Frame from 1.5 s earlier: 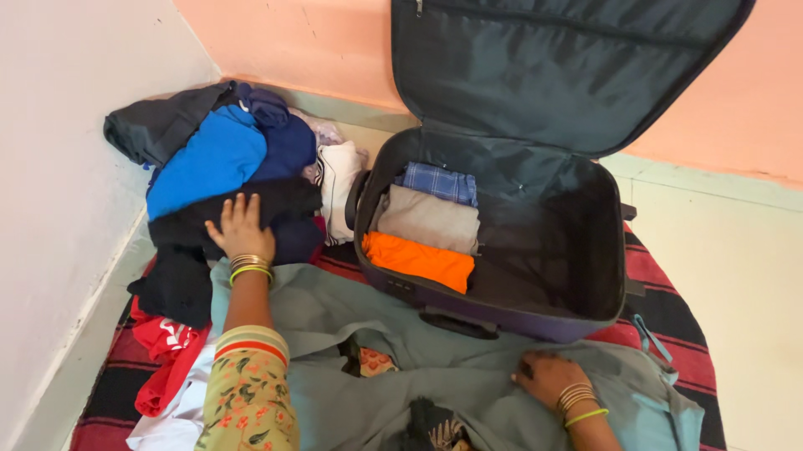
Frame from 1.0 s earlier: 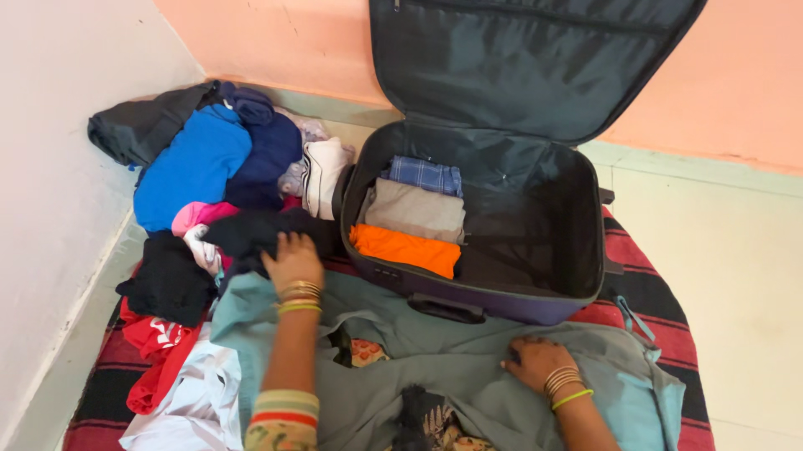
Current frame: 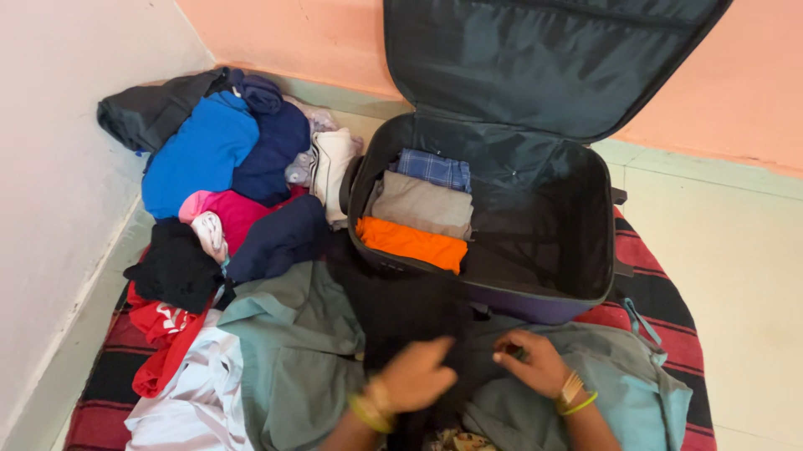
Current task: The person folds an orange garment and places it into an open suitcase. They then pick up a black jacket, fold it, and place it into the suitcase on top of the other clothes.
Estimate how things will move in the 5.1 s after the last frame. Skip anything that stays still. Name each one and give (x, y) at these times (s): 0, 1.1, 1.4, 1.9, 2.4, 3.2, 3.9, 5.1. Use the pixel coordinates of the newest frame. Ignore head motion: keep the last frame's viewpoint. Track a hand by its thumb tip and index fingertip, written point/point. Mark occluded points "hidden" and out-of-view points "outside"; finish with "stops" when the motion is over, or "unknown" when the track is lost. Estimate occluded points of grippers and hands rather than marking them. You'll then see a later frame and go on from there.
black jacket: (404, 319) (460, 339) (468, 338) (511, 329) (508, 320) (516, 332) (465, 316) (488, 339)
left hand: (448, 371)/(448, 350) (440, 342)/(439, 311) (416, 319)/(419, 298) (385, 311)/(384, 291) (376, 300)/(373, 288) (384, 359)/(401, 320) (342, 289)/(352, 276) (369, 300)/(372, 293)
right hand: (500, 359)/(499, 348) (519, 351)/(516, 345) (549, 340)/(548, 330) (620, 318)/(636, 308) (628, 314)/(606, 298) (659, 325)/(632, 310) (587, 311)/(576, 298) (592, 324)/(579, 319)

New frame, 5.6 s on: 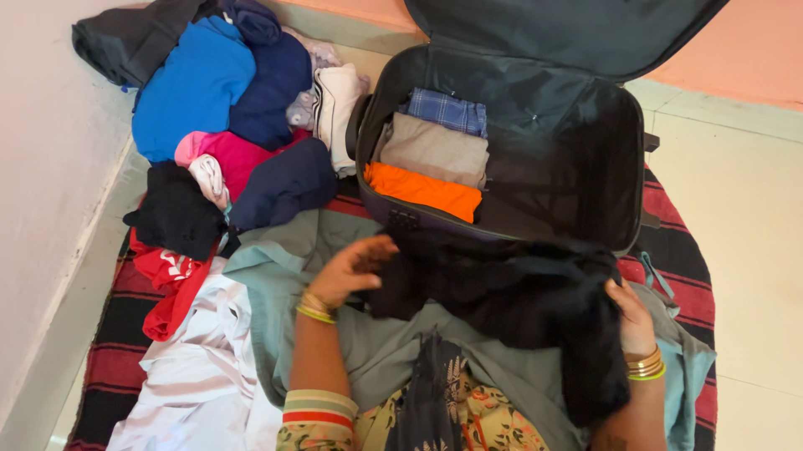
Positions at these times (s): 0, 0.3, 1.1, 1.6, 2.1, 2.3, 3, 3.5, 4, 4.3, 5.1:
black jacket: (508, 294) (503, 290) (486, 291) (462, 276) (470, 232) (474, 242) (476, 250) (477, 247) (480, 245) (482, 242) (501, 252)
left hand: (377, 282)/(387, 238) (392, 305)/(395, 249) (358, 256)/(354, 246) (247, 226)/(253, 206) (289, 138)/(263, 122) (329, 197)/(315, 187) (364, 261)/(357, 256) (380, 307)/(376, 286) (374, 288)/(386, 280) (366, 309)/(367, 310) (425, 277)/(429, 273)
right hand: (612, 285)/(600, 271) (587, 287)/(582, 271) (579, 299)/(576, 282) (648, 317)/(650, 277) (641, 261)/(665, 249) (601, 286)/(637, 267) (594, 292)/(600, 274) (595, 287)/(599, 270) (598, 286)/(601, 269) (598, 286)/(600, 275) (658, 321)/(638, 283)

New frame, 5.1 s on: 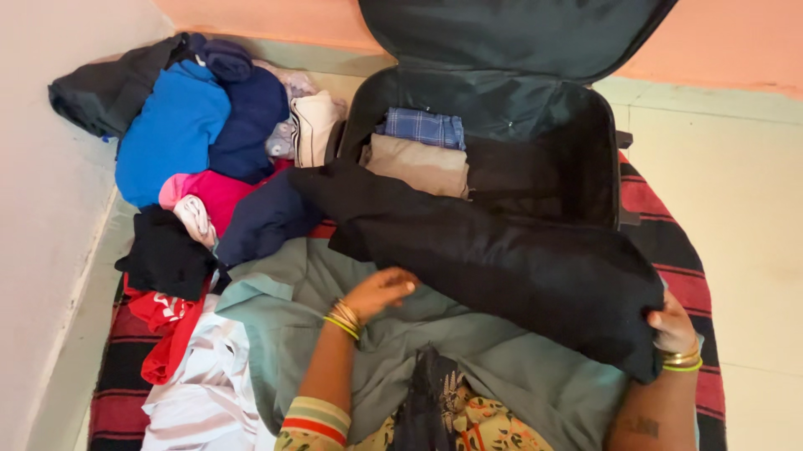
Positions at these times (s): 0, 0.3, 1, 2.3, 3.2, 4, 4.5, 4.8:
black jacket: (487, 257) (488, 255) (471, 253) (506, 231) (462, 228) (467, 233) (401, 231) (398, 236)
left hand: (412, 289)/(417, 284) (406, 276)/(403, 262) (312, 260)/(320, 234) (432, 195)/(439, 197) (363, 258)/(380, 248) (414, 215)/(386, 173) (189, 268)/(192, 242) (211, 313)/(212, 313)
right hand: (646, 312)/(624, 274) (668, 301)/(656, 269) (649, 291)/(640, 263) (557, 307)/(554, 308) (584, 275)/(567, 270) (552, 272)/(549, 272) (545, 307)/(537, 289) (537, 311)/(532, 292)

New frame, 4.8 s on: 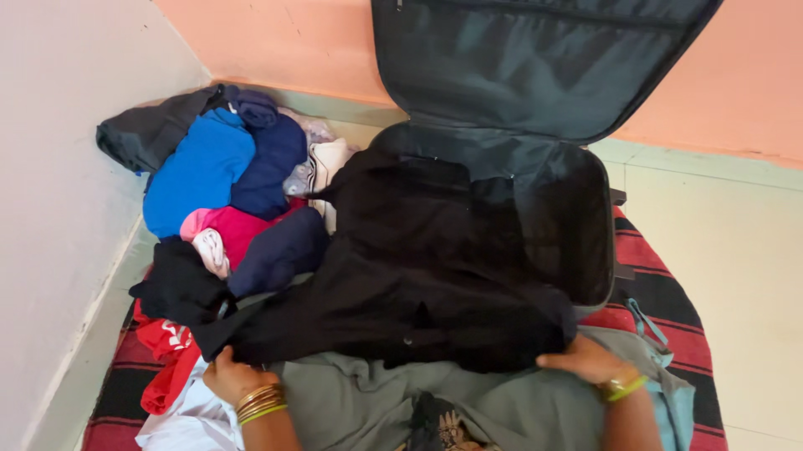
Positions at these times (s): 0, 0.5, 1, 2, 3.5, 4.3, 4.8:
black jacket: (408, 276) (410, 275) (416, 274) (402, 267) (431, 269) (429, 274) (420, 268)
left hand: (221, 344)/(220, 344) (352, 277)/(329, 263) (357, 272)/(329, 258) (352, 274)/(336, 270) (354, 270)/(322, 259) (390, 297)/(385, 294) (422, 339)/(417, 328)
right hand: (543, 356)/(537, 337) (576, 309)/(565, 315) (542, 340)/(545, 352) (498, 243)/(501, 250) (624, 303)/(652, 290) (518, 344)/(522, 325) (456, 352)/(456, 341)

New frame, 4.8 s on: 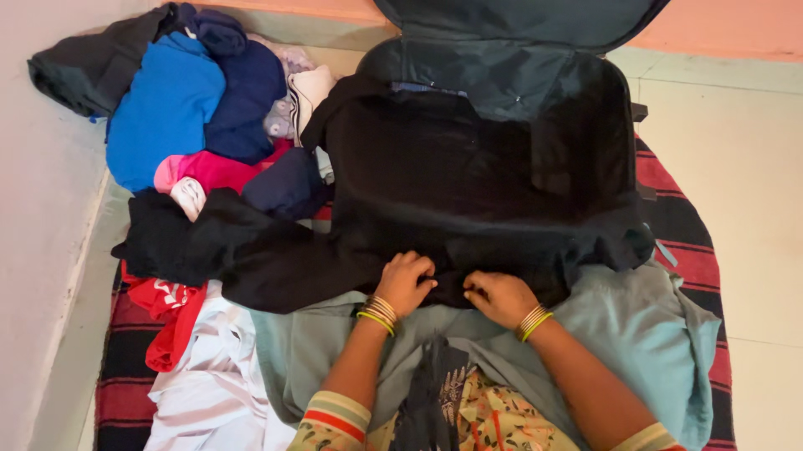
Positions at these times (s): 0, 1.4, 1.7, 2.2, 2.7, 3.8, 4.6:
left hand: (434, 284)/(429, 274) (419, 283)/(424, 269) (425, 299)/(435, 277) (428, 294)/(432, 281) (432, 294)/(437, 285) (441, 303)/(438, 291) (436, 294)/(436, 289)
right hand: (469, 296)/(469, 285) (482, 263)/(482, 271) (489, 257)/(485, 269) (486, 261)/(490, 258) (445, 299)/(449, 277) (448, 310)/(448, 288) (445, 300)/(443, 286)

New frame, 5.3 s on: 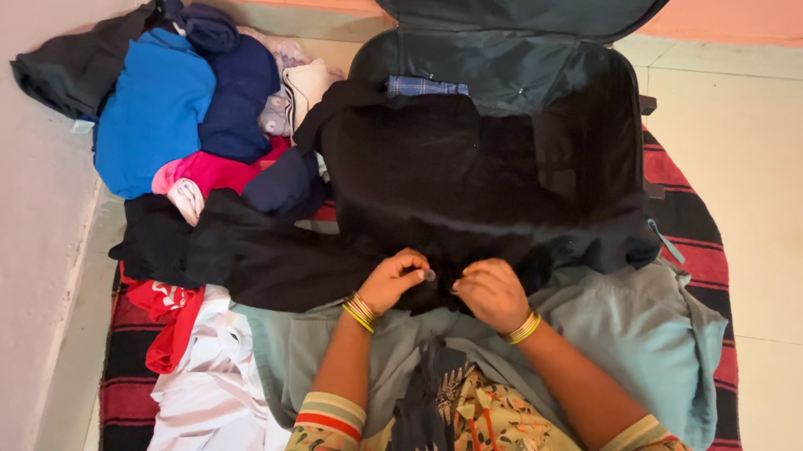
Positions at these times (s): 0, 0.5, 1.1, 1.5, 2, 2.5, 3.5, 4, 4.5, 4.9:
left hand: (423, 274)/(426, 272) (381, 247)/(386, 244) (415, 267)/(409, 252) (414, 273)/(386, 265) (414, 286)/(401, 278) (377, 259)/(373, 272) (394, 270)/(378, 254) (454, 322)/(451, 289) (450, 313)/(441, 292) (450, 306)/(442, 289)
right hand: (455, 287)/(460, 284) (530, 253)/(537, 239) (478, 284)/(501, 273) (471, 308)/(494, 289) (467, 307)/(485, 292) (505, 296)/(488, 286) (484, 290)/(496, 281) (484, 309)/(487, 288) (594, 263)/(597, 246) (640, 193)/(632, 191)

